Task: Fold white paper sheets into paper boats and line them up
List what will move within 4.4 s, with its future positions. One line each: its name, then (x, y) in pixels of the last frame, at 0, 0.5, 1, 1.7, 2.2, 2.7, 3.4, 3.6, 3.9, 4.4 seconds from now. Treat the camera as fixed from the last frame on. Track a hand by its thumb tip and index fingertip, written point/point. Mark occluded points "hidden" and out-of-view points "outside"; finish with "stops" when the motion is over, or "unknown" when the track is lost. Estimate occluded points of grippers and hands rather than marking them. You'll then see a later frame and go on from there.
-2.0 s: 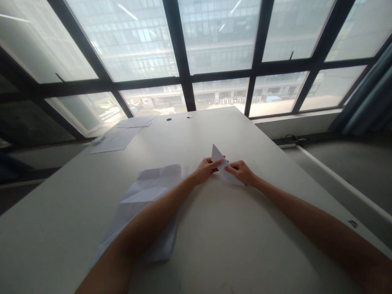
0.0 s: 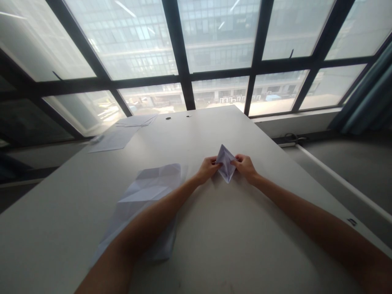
white paper boat: (226, 163) (227, 163) (227, 163) (227, 162) (228, 164) (228, 162) (227, 161) (227, 162) (226, 161) (230, 135)
left hand: (225, 164)/(226, 162) (222, 165)/(227, 159) (222, 167)/(226, 161) (221, 164)/(223, 160) (222, 164)/(224, 160) (218, 163)/(218, 154) (216, 159)/(217, 154) (220, 163)/(221, 158) (219, 161)/(219, 155) (211, 158)/(211, 151)
right hand: (231, 162)/(233, 163) (230, 161)/(233, 160) (231, 162)/(233, 160) (232, 160)/(235, 158) (232, 160)/(233, 158) (235, 160)/(235, 155) (230, 162)/(232, 163) (228, 162)/(230, 162) (227, 160)/(228, 160) (232, 135)/(232, 134)

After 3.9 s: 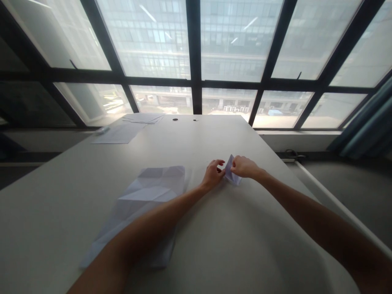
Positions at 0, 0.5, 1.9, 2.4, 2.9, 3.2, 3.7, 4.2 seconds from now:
white paper boat: (231, 170) (236, 145) (217, 141) stops
creased white paper sheet: (146, 206) (146, 206) (146, 206) (146, 206) (146, 221) (140, 215) (201, 195) (227, 195)
left hand: (224, 169)/(225, 163) (217, 164)/(218, 158) (216, 162)/(219, 159) (169, 154)/(173, 152) (159, 180)/(166, 178) (148, 174)/(154, 168) (175, 197)/(178, 181) (158, 192)/(164, 174)
right hand: (232, 169)/(234, 169) (238, 145)/(239, 144) (221, 134)/(222, 138) (186, 165)/(186, 164) (177, 178)/(177, 177) (178, 166)/(182, 166) (221, 162)/(225, 161) (241, 165)/(240, 163)

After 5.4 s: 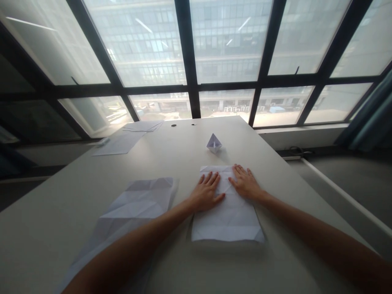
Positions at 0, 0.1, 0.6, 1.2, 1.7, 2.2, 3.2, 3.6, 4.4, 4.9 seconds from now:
creased white paper sheet: (224, 199) (225, 199) (225, 199) (224, 199) (225, 199) (225, 198) (225, 198) (225, 197) (224, 190) (225, 181)
right hand: (230, 178)/(231, 167) (230, 178)/(232, 166) (226, 187)/(223, 174) (225, 188)/(223, 175) (225, 188)/(223, 175) (226, 188)/(223, 175) (224, 191)/(222, 175) (228, 195)/(222, 177) (232, 186)/(226, 181) (238, 169)/(239, 171)

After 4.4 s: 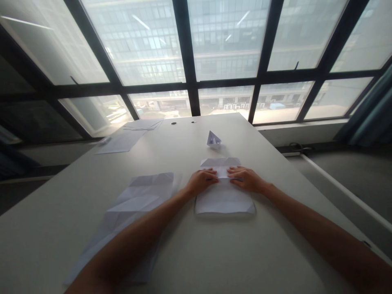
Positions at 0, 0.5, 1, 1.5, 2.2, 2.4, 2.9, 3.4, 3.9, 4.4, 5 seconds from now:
creased white paper sheet: (224, 185) (224, 176) (221, 168) (223, 179) (222, 181) (222, 181) (221, 180) (224, 180) stops
left hand: (219, 181)/(219, 178) (207, 165)/(204, 171) (202, 163)/(195, 153) (222, 186)/(222, 172) (225, 189)/(223, 171) (225, 189)/(224, 171) (222, 184)/(218, 169) unknown
right hand: (231, 182)/(225, 177) (237, 165)/(238, 166) (237, 165)/(237, 162) (236, 172)/(235, 162) (223, 185)/(222, 170) unknown

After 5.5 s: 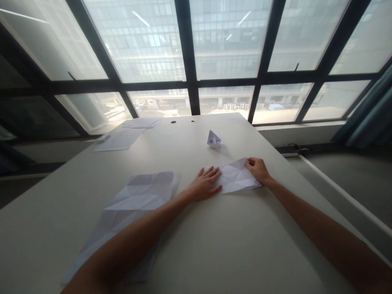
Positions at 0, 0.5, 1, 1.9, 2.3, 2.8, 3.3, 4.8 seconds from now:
creased white paper sheet: (230, 177) (229, 177) (218, 179) (223, 180) (224, 181) (223, 181) (224, 181) (218, 181)
left hand: (222, 187)/(223, 172) (221, 186)/(222, 173) (203, 168)/(207, 161) (222, 185)/(224, 173) (222, 187)/(224, 170) (222, 187)/(224, 171) (223, 188)/(225, 171) (216, 179)/(213, 163)
right hand: (244, 163)/(243, 163) (246, 155)/(238, 160) (225, 182)/(220, 180) (227, 177)/(227, 166) (226, 182)/(222, 168) (227, 183)/(222, 170) (230, 193)/(222, 169) (226, 189)/(220, 178)

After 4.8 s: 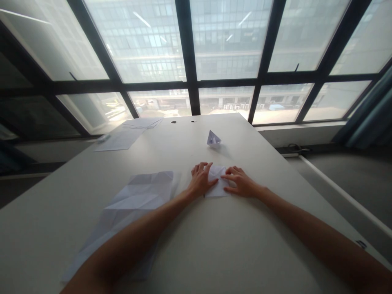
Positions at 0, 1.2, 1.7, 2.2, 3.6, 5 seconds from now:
creased white paper sheet: (217, 181) (218, 181) (222, 184) (225, 186) (225, 177) (224, 182)
left hand: (216, 179)/(213, 163) (216, 179)/(216, 162) (217, 173)/(219, 164) (222, 183)/(226, 177) (223, 184)/(223, 178) (221, 183)/(224, 172)
right hand: (226, 189)/(220, 178) (225, 189)/(220, 178) (225, 176)/(225, 181) (226, 176)/(227, 179) (235, 172)/(237, 158) (228, 179)/(224, 180)

